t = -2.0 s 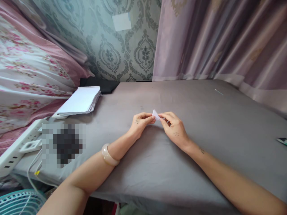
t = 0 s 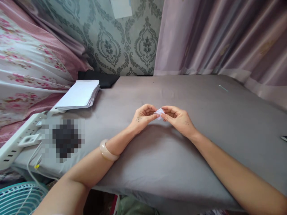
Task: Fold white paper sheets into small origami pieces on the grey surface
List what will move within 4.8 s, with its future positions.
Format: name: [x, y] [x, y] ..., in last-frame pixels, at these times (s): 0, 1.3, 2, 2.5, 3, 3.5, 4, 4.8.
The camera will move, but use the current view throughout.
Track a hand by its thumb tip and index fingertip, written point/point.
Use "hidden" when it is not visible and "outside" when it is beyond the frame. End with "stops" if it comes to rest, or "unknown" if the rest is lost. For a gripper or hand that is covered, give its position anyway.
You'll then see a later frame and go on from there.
small white origami boat: [160, 112] [158, 118] [159, 120] [159, 120] [159, 119] [158, 119] [159, 119] [158, 122]
left hand: [161, 116]/[156, 112] [156, 117]/[158, 116] [157, 118]/[157, 118] [157, 117]/[159, 120] [155, 123]/[157, 123] [153, 124]/[155, 126] [158, 117]/[156, 116] [158, 122]/[157, 120]
right hand: [161, 115]/[161, 109] [160, 117]/[159, 117] [161, 117]/[159, 118] [163, 118]/[158, 119] [164, 122]/[158, 120] [165, 124]/[159, 120] [159, 117]/[162, 120] [156, 121]/[156, 118]

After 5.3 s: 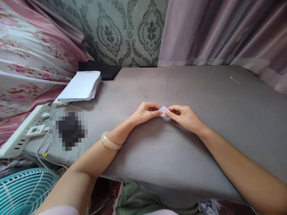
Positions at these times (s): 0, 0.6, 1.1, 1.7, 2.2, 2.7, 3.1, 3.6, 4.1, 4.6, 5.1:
right hand: [165, 112]/[164, 113] [167, 110]/[166, 111] [165, 113]/[163, 114] [165, 111]/[163, 113] [164, 110]/[165, 113] [164, 111]/[167, 115] [164, 110]/[165, 111] [163, 111]/[164, 111] [169, 102]/[164, 111] [162, 112]/[163, 118] [162, 109]/[164, 114]

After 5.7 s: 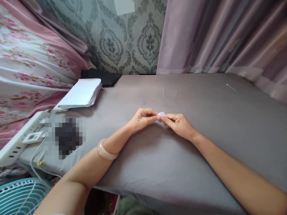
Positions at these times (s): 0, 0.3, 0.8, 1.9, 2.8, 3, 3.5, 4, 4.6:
left hand: [162, 119]/[162, 119] [163, 119]/[160, 120] [159, 121]/[159, 118] [153, 117]/[155, 116] [154, 119]/[154, 119] [158, 116]/[156, 117] [161, 118]/[157, 118] [161, 118]/[156, 115] [162, 117]/[156, 112]
right hand: [161, 117]/[163, 125] [161, 119]/[161, 125] [162, 119]/[161, 116] [165, 117]/[163, 117] [166, 120]/[165, 121] [166, 118]/[167, 121] [168, 118]/[169, 121] [165, 118]/[169, 119] [165, 117]/[170, 117]

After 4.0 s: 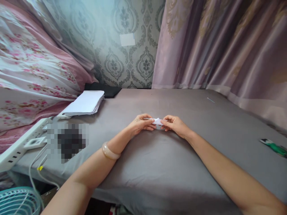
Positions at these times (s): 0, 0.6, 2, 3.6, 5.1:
small white origami boat: [157, 122] [158, 118] [156, 125] [155, 123] [150, 120]
right hand: [160, 121]/[163, 123] [160, 120]/[164, 121] [157, 121]/[155, 124] [157, 128]/[151, 124] [152, 128]/[150, 128]

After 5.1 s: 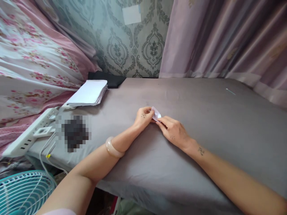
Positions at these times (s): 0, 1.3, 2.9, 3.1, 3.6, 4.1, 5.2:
small white origami boat: [156, 114] [200, 95] [207, 95] [209, 94] [214, 94] stops
left hand: [155, 111]/[157, 112] [157, 109]/[157, 111] [140, 110]/[141, 111] [141, 110]/[141, 111] [142, 110]/[141, 111] [139, 110]/[140, 111] [90, 104]/[91, 95]
right hand: [158, 123]/[155, 123] [200, 100]/[200, 101] [209, 99]/[210, 98] [213, 100]/[215, 96] [216, 99]/[214, 97] [173, 112]/[171, 109] [160, 119]/[159, 118]

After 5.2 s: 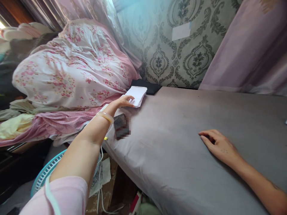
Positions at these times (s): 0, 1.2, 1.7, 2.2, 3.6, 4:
white paper sheet: [136, 95] [196, 132] [196, 130] [205, 129] [206, 127] [202, 127]
left hand: [134, 107]/[135, 100] [218, 159]/[216, 159] [178, 124]/[185, 125] [189, 130]/[189, 129] [188, 130]/[184, 133] [186, 128]/[182, 130]
right hand: [202, 136]/[199, 136] [218, 147]/[209, 135] [220, 144]/[208, 139] [228, 139]/[226, 148] [222, 139]/[224, 146] [222, 137]/[227, 145]

